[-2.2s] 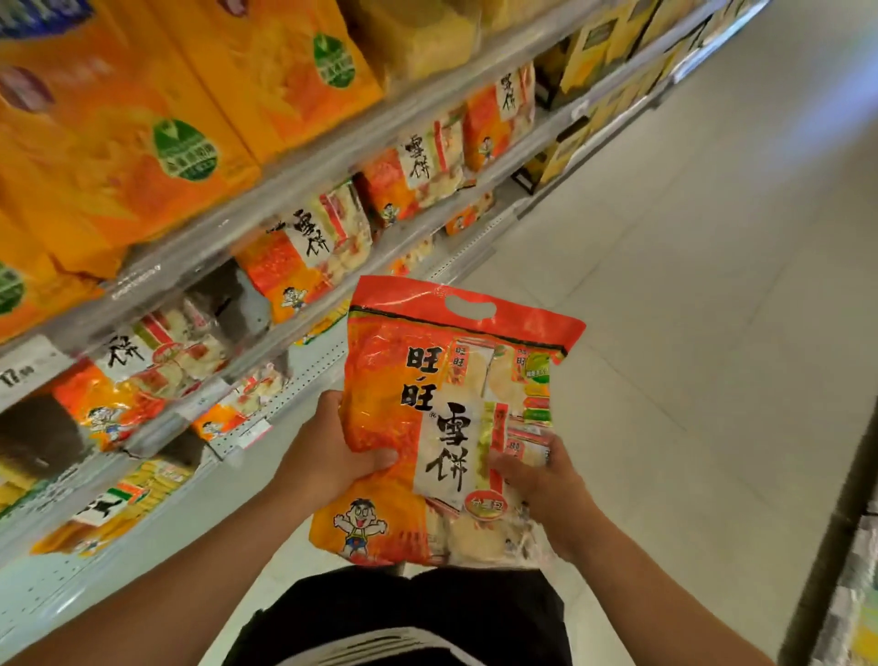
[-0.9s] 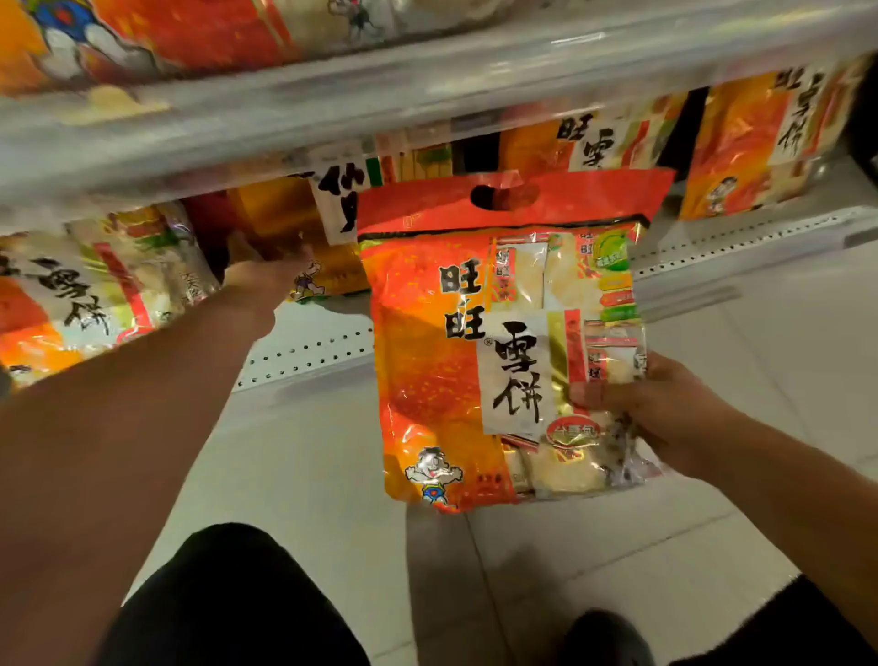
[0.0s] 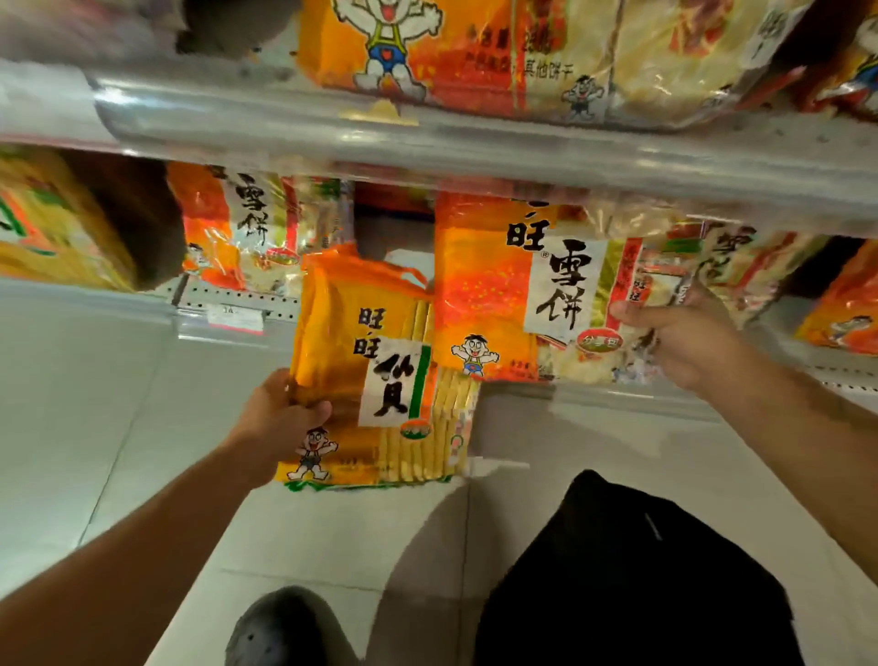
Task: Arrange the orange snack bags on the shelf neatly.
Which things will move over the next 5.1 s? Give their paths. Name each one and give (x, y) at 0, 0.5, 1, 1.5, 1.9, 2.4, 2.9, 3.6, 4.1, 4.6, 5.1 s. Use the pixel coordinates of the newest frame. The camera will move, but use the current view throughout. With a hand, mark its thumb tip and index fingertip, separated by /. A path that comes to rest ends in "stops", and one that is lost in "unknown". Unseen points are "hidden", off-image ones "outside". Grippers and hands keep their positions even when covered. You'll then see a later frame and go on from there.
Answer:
red-orange snow rice cracker bag: (562, 282) (474, 226) (468, 223) (457, 279) stops
yellow-orange senbei rice cracker bag: (384, 373) (307, 468) (350, 441) (305, 449) hidden hidden hidden outside outside outside outside
left hand: (331, 409)/(318, 386) (262, 531)/(240, 512) (296, 501)/(282, 479) (223, 544)/(219, 501) unknown
right hand: (609, 315)/(624, 278) (502, 252)/(534, 222) (495, 254)/(518, 253) (407, 451)/(436, 410) unknown

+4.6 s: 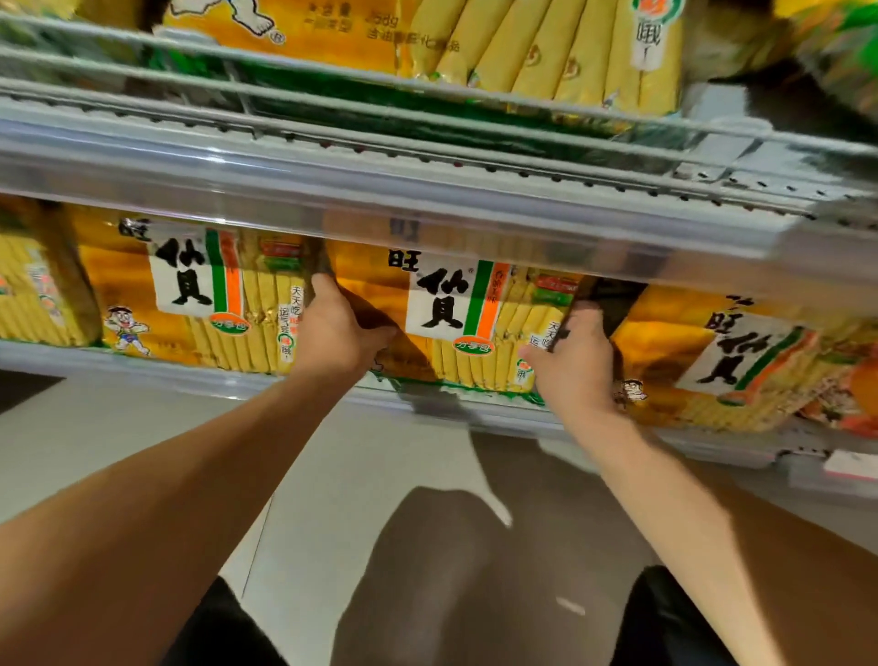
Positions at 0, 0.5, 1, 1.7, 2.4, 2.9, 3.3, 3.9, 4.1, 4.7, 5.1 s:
yellow-orange senbei rice cracker bag: (453, 305) (446, 311) (635, 198) (635, 198) hidden hidden hidden hidden hidden hidden hidden
left hand: (394, 330)/(348, 294) (394, 343)/(355, 306) (364, 471)/(378, 481) unknown
right hand: (519, 351)/(556, 328) (522, 357)/(546, 333) (842, 621)/(846, 612) unknown

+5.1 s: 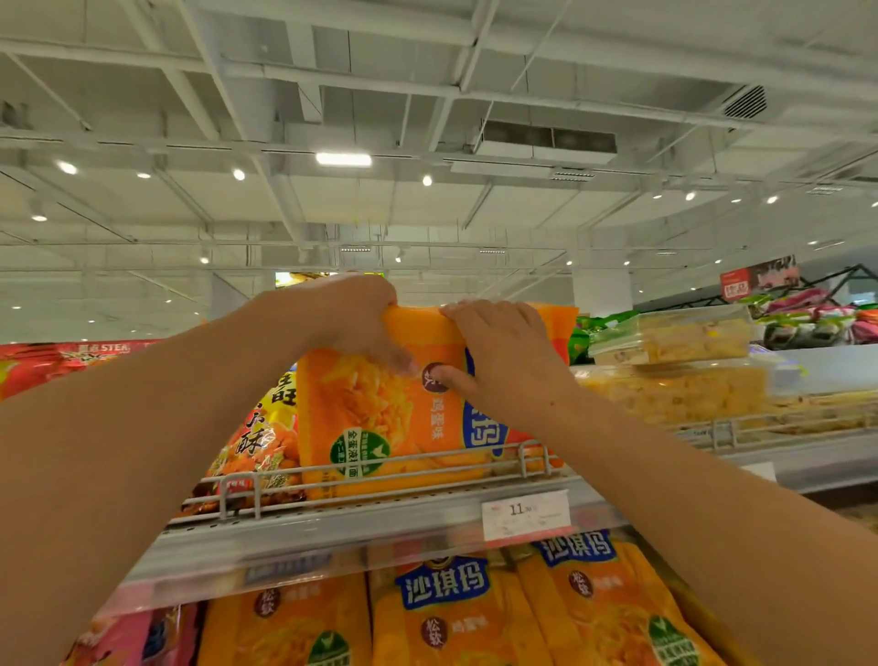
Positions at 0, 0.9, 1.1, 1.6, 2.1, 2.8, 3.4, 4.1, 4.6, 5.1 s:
large orange sachima bag: (428, 398) (423, 357) (386, 425) outside outside outside outside outside outside outside
left hand: (423, 374)/(392, 321) (358, 419)/(330, 387) (337, 507)/(286, 435) outside outside outside outside/(200, 664) outside (320, 573)/(328, 522) (407, 511)/(372, 454)
right hand: (427, 363)/(440, 299) (461, 397)/(485, 351) (434, 456)/(459, 401) outside outside (300, 618)/(315, 601) (317, 597)/(336, 586) outside/(344, 597) (374, 593)/(371, 554) (461, 497)/(469, 444)

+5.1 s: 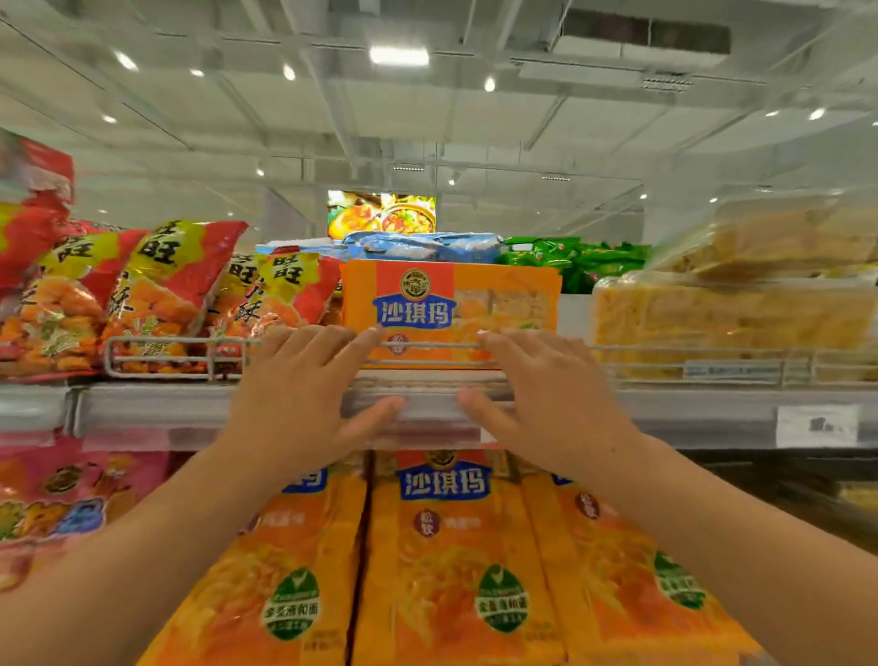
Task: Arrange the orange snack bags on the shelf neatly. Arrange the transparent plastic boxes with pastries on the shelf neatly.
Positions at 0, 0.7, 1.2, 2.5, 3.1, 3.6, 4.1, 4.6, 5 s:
rectangular orange sachima pack: (450, 313) (450, 315) (463, 318) (408, 319) stops
left hand: (398, 397)/(372, 339) (402, 383)/(374, 339) (397, 382)/(374, 329) (610, 420)/(603, 369) (771, 416)/(733, 362) outside outside outside outside
right hand: (459, 391)/(478, 341) (415, 302)/(429, 234) (420, 312)/(422, 279) (767, 398)/(738, 350) (835, 416)/(815, 369) outside outside outside outside

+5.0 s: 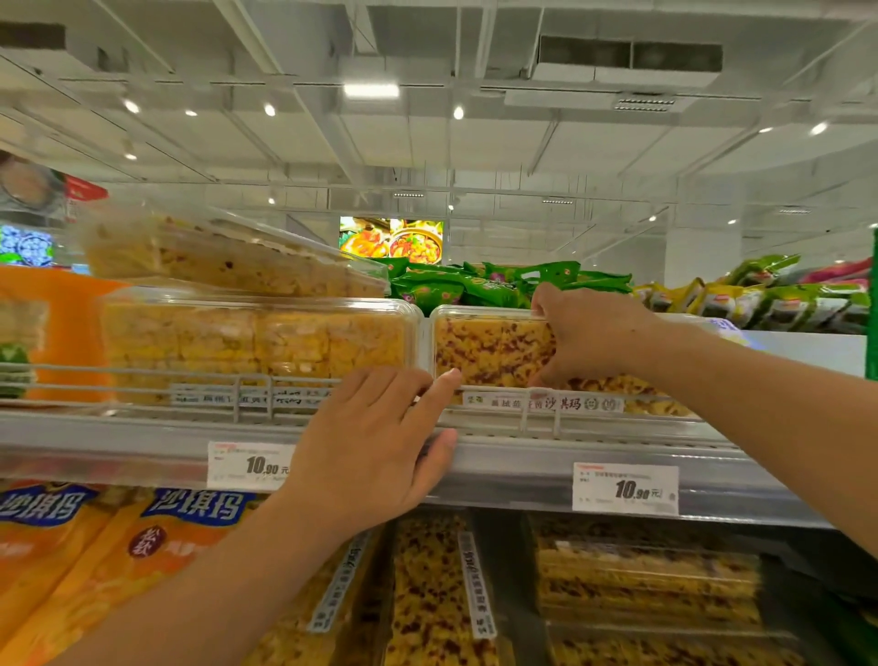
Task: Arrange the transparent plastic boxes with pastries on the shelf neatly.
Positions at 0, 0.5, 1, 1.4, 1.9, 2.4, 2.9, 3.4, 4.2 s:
clear box of cranberry pastry: (230, 253) (230, 253) (230, 253) (230, 253) (236, 265) (368, 322) (576, 271) (592, 325) (581, 368)
left hand: (451, 422)/(444, 373) (449, 422)/(444, 371) (451, 423)/(446, 374) (300, 474)/(333, 418) (122, 325)/(183, 324) (248, 378)/(329, 331) (479, 308)/(505, 224) (491, 273)/(525, 240) (498, 363)/(509, 283)
right hand: (523, 388)/(529, 294) (504, 381)/(510, 303) (472, 350)/(477, 266) (229, 327)/(233, 186) (260, 303)/(223, 242) (377, 391)/(367, 325) (688, 228)/(749, 169) (703, 335)/(716, 319) (678, 373)/(717, 329)

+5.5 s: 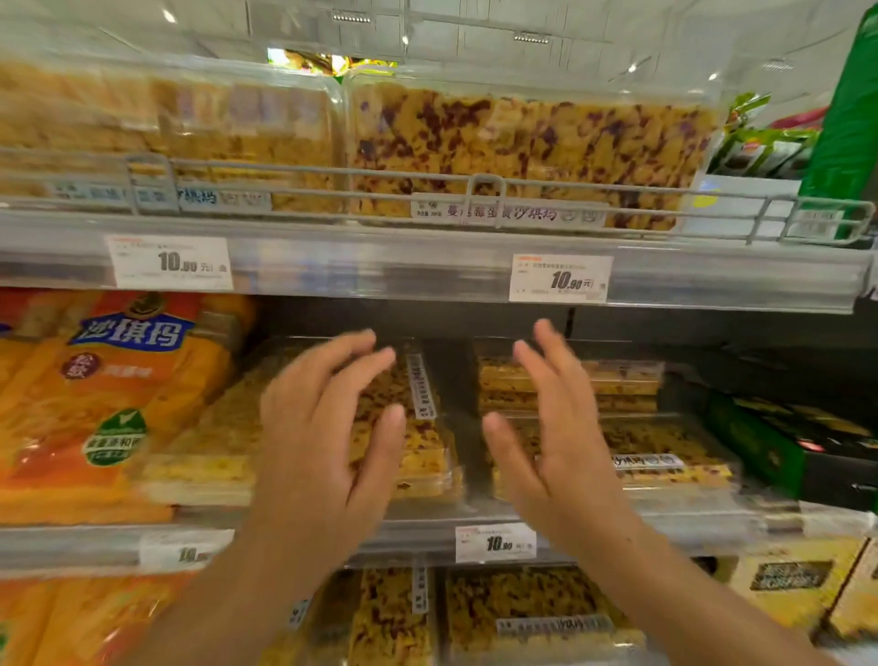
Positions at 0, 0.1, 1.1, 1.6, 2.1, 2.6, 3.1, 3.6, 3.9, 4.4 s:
clear box of cranberry pastry: (406, 419) (406, 419) (417, 429) (589, 404) (597, 404) (607, 408) (617, 413) (622, 414) (631, 417) (603, 432)
left hand: (400, 403)/(396, 350) (374, 463)/(375, 429) (369, 489)/(342, 453) (519, 392)/(511, 347) (525, 423)/(510, 362) (528, 421)/(513, 360) (552, 444)/(517, 367) (545, 446)/(504, 372) (539, 461)/(482, 367) (330, 556)/(353, 529)
right hand: (485, 412)/(510, 339) (445, 426)/(455, 374) (490, 461)/(524, 414) (705, 396)/(688, 370) (713, 407)/(716, 361) (722, 432)/(703, 391) (719, 444)/(699, 405) (716, 445)/(697, 411) (726, 471)/(725, 420) (454, 561)/(482, 487)

